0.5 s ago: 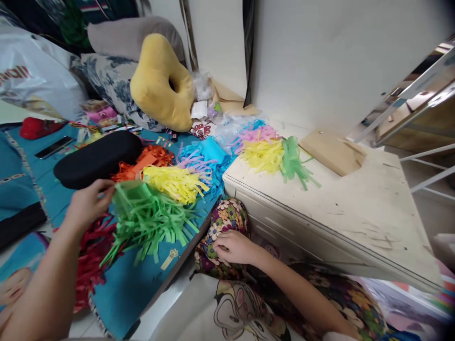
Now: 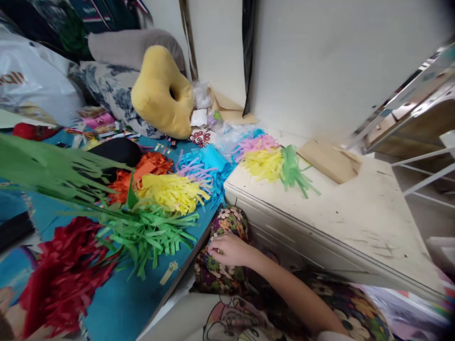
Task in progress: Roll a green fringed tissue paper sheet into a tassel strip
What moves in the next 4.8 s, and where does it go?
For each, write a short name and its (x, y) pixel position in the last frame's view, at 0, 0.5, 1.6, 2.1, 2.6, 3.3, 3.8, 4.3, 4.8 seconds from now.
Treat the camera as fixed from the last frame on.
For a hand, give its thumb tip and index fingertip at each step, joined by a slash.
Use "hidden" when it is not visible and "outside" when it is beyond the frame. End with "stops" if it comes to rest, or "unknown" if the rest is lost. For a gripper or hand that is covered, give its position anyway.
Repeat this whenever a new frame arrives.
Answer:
green fringed tissue paper sheet: hidden hidden (372, 280) (321, 281) (371, 330) (355, 221) (348, 217) (346, 219) (353, 226)
right hand: (212, 251)/(211, 256) (238, 227)/(233, 224) (378, 241)/(365, 243) outside/(326, 299) unknown

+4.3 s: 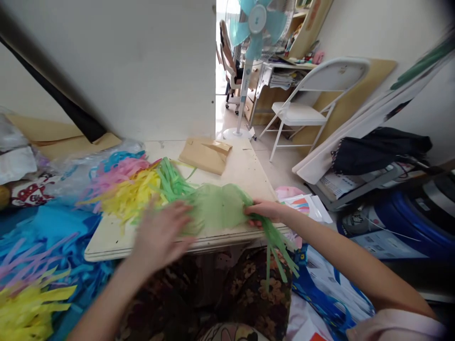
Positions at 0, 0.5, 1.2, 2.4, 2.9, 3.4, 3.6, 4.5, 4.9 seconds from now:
green fringed tissue paper sheet: (220, 208) (234, 206) (226, 214) (235, 213) (233, 215) (234, 217) (231, 216) (232, 216) (233, 220)
left hand: (201, 236)/(203, 215) (232, 233)/(230, 210) (221, 236)/(225, 233) (227, 215)/(221, 212) (222, 211)/(216, 215) (221, 212)/(216, 219) (219, 213)/(215, 219) (230, 224)/(227, 218) (228, 220)/(227, 221)
right hand: (245, 215)/(246, 216) (289, 216)/(274, 205) (241, 242)/(233, 225) (243, 211)/(255, 218) (281, 225)/(281, 227) (297, 197)/(300, 198) (296, 190)/(295, 188) (236, 220)/(237, 222) (239, 223)/(234, 219)

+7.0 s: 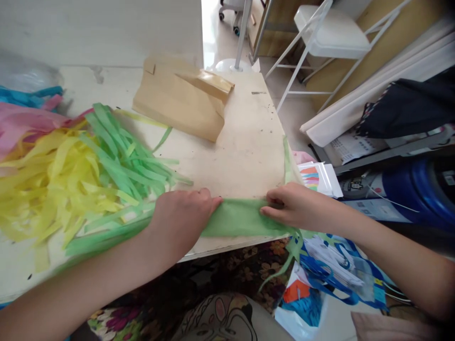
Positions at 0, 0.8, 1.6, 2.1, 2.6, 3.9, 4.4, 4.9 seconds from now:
green fringed tissue paper sheet: (235, 217) (235, 218) (234, 217) (233, 218) (235, 219) (236, 222) (221, 218) (231, 219)
left hand: (218, 199)/(194, 210) (217, 195)/(210, 194) (230, 213)/(219, 212) (226, 229)/(223, 213) (226, 229)/(224, 213) (219, 237)/(213, 227) (217, 243)/(215, 227) (220, 248)/(211, 233)
right hand: (263, 208)/(280, 216) (262, 207)/(274, 214) (244, 208)/(246, 208) (240, 229)/(247, 212) (252, 225)/(246, 217) (251, 239)/(255, 232) (194, 269)/(219, 207) (223, 259)/(250, 204)

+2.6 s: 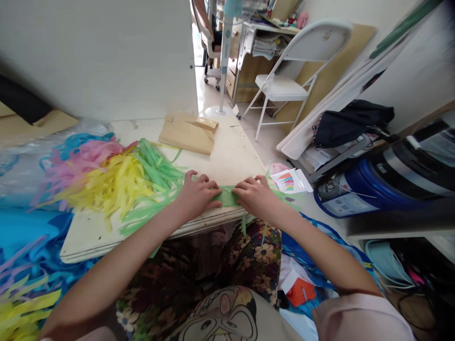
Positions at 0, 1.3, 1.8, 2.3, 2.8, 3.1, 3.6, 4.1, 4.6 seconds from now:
left hand: (221, 200)/(220, 194) (218, 205)/(214, 202) (217, 209)/(215, 203) (219, 210)/(212, 205) (256, 224)/(238, 190) (244, 225)/(223, 191) (234, 218)/(229, 197) (218, 216)/(219, 214) (217, 213)/(217, 216)
right hand: (238, 198)/(234, 195) (237, 204)/(240, 202) (204, 227)/(216, 189) (222, 224)/(235, 187) (237, 204)/(232, 189) (231, 215)/(235, 187) (231, 217)/(236, 191) (230, 219)/(231, 197) (224, 213)/(224, 214)

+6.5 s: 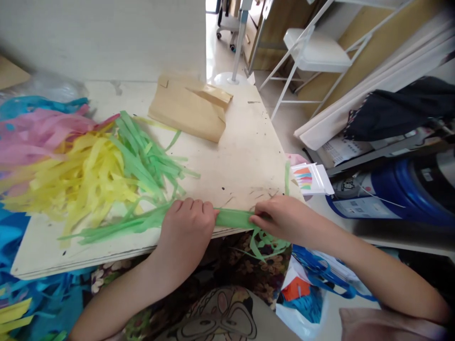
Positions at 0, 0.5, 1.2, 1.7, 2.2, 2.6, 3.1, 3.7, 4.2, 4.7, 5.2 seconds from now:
green fringed tissue paper sheet: (231, 219) (231, 218) (231, 218) (220, 218) (225, 214) (210, 207) (221, 205) (228, 206) (227, 206) (218, 222) (217, 223)
left hand: (212, 210)/(204, 218) (214, 208)/(204, 217) (213, 209)/(216, 196) (214, 210)/(210, 199) (206, 211)/(209, 200) (260, 259)/(250, 217) (238, 244)/(211, 203) (241, 241)/(224, 203) (227, 238)/(219, 210) (212, 236)/(219, 225) (207, 230)/(206, 229)
right hand: (253, 216)/(262, 222) (253, 212)/(263, 219) (256, 217)/(257, 216) (214, 244)/(223, 204) (226, 240)/(240, 198) (237, 221)/(237, 193) (232, 230)/(238, 193) (231, 231)/(236, 195) (270, 223)/(270, 188) (236, 246)/(231, 239) (230, 227)/(229, 229)

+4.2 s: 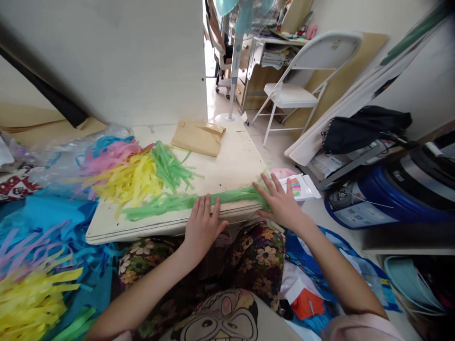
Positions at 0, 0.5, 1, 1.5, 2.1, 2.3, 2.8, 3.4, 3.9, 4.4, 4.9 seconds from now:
green fringed tissue paper sheet: (224, 197) (217, 203) (217, 206) (218, 205) (218, 205) (218, 205) (215, 203) (209, 205) (215, 205) (217, 208) (215, 209)
left hand: (225, 219)/(218, 199) (214, 214)/(218, 207) (210, 208)/(209, 210) (206, 203)/(197, 210) (206, 202)/(197, 210) (205, 200)/(198, 208) (209, 215)/(213, 206) (210, 222)/(206, 206) (210, 221)/(207, 205) (211, 215)/(216, 210) (209, 209)/(210, 211)
right hand: (258, 210)/(253, 183) (229, 216)/(226, 214) (226, 208)/(226, 212) (236, 202)/(242, 205) (234, 202)/(241, 203) (236, 202)/(242, 203) (224, 213)/(219, 202) (221, 214)/(213, 199) (237, 217)/(232, 197) (225, 212)/(224, 202) (223, 209)/(223, 212)

